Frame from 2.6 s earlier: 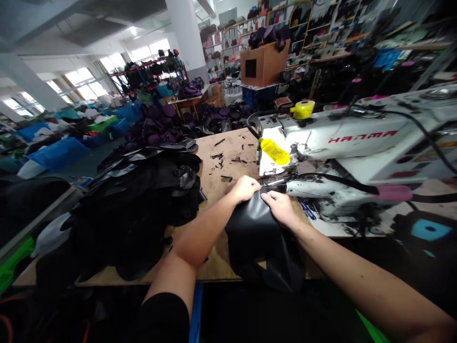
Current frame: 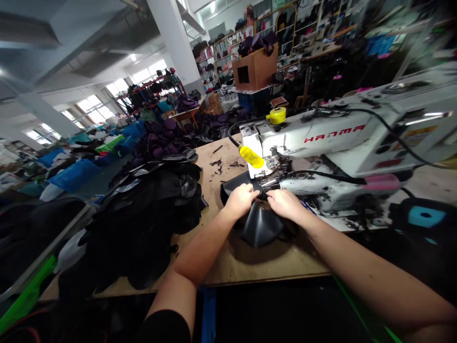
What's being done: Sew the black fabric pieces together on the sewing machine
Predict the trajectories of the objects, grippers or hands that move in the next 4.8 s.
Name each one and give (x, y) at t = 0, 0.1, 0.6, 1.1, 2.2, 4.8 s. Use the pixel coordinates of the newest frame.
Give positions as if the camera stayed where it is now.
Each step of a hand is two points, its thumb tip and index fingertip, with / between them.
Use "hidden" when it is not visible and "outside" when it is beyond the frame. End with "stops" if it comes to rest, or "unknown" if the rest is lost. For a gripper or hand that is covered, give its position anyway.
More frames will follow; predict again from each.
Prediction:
black fabric loop piece: (257, 215) (248, 208) (245, 197) (239, 193) (242, 192) (239, 197)
left hand: (256, 195)/(258, 194) (260, 194)/(257, 196) (259, 193)/(259, 193) (258, 193)/(261, 193) (292, 242)/(287, 240) (265, 191)/(263, 191)
right hand: (269, 198)/(268, 203) (265, 196)/(266, 203) (264, 196)/(270, 201) (262, 191)/(264, 198) (262, 199)/(266, 200) (265, 201)/(260, 196)

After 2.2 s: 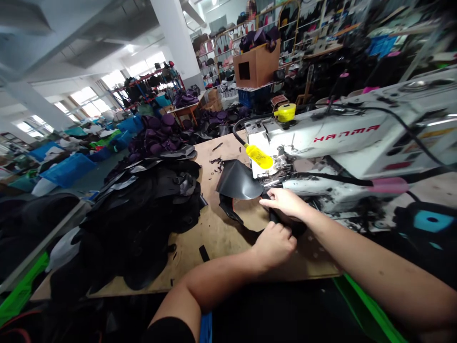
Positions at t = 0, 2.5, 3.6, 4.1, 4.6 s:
black fabric loop piece: (244, 192) (241, 198) (239, 192) (235, 189) (229, 189)
left hand: (295, 245)/(290, 243) (268, 192)/(266, 192) (268, 211)/(267, 204) (265, 202)/(262, 198) (265, 197)/(261, 193)

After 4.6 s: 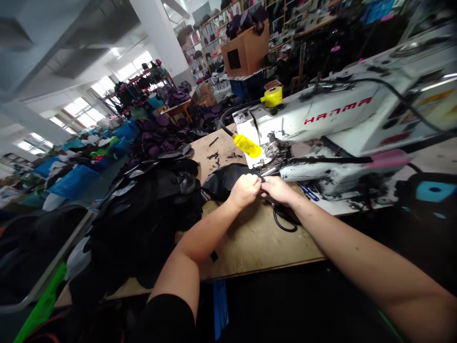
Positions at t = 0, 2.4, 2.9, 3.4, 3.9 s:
black fabric loop piece: (226, 182) (215, 185) (233, 207) stops
black rounded fabric panel: hidden hidden hidden (181, 216) (154, 220)
left hand: (262, 186)/(258, 183) (180, 162)/(182, 165) (184, 190)/(185, 186) (194, 216)/(196, 217) (102, 211)/(111, 215)
right hand: (258, 184)/(263, 189) (251, 198)/(243, 189) (261, 197)/(266, 192) unknown

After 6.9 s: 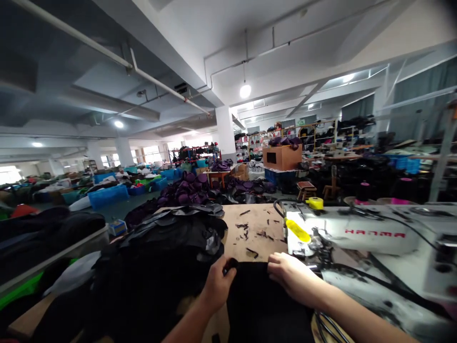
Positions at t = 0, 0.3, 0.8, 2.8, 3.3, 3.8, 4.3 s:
black fabric loop piece: (231, 266) hidden hidden (274, 308) (287, 307) (294, 309) (303, 312)
black rounded fabric panel: (268, 305) (272, 338) (275, 340) (264, 264) (258, 260) (262, 262) (267, 260)
left hand: (234, 268)/(238, 264) (250, 276)/(250, 261) (254, 273)/(257, 267) (286, 250)/(283, 241) (296, 264)/(297, 265) (305, 262)/(306, 269) (300, 252)/(310, 268)
right hand: (271, 271)/(275, 282) (273, 274)/(278, 281) (283, 275)/(278, 262) (299, 269)/(307, 285) (313, 288)/(308, 297) (327, 297)/(319, 299) (329, 328)/(314, 324)

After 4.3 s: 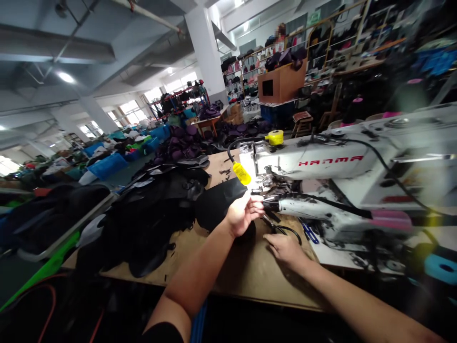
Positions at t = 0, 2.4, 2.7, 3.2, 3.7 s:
black fabric loop piece: (246, 235) (246, 230) (244, 229) (241, 226) (241, 226)
black rounded fabric panel: (217, 205) (219, 207) (228, 205) stops
black-handled scissors: (281, 229) (281, 229) (281, 229) (281, 237) (350, 258)
left hand: (250, 192)/(259, 203) (258, 197)/(246, 192) (270, 244)/(267, 246) (272, 239)/(269, 245) (268, 234)/(269, 240)
right hand: (272, 238)/(263, 237) (262, 218)/(268, 228) (298, 276)/(310, 293) (292, 248)/(284, 238) (327, 259)/(328, 247)

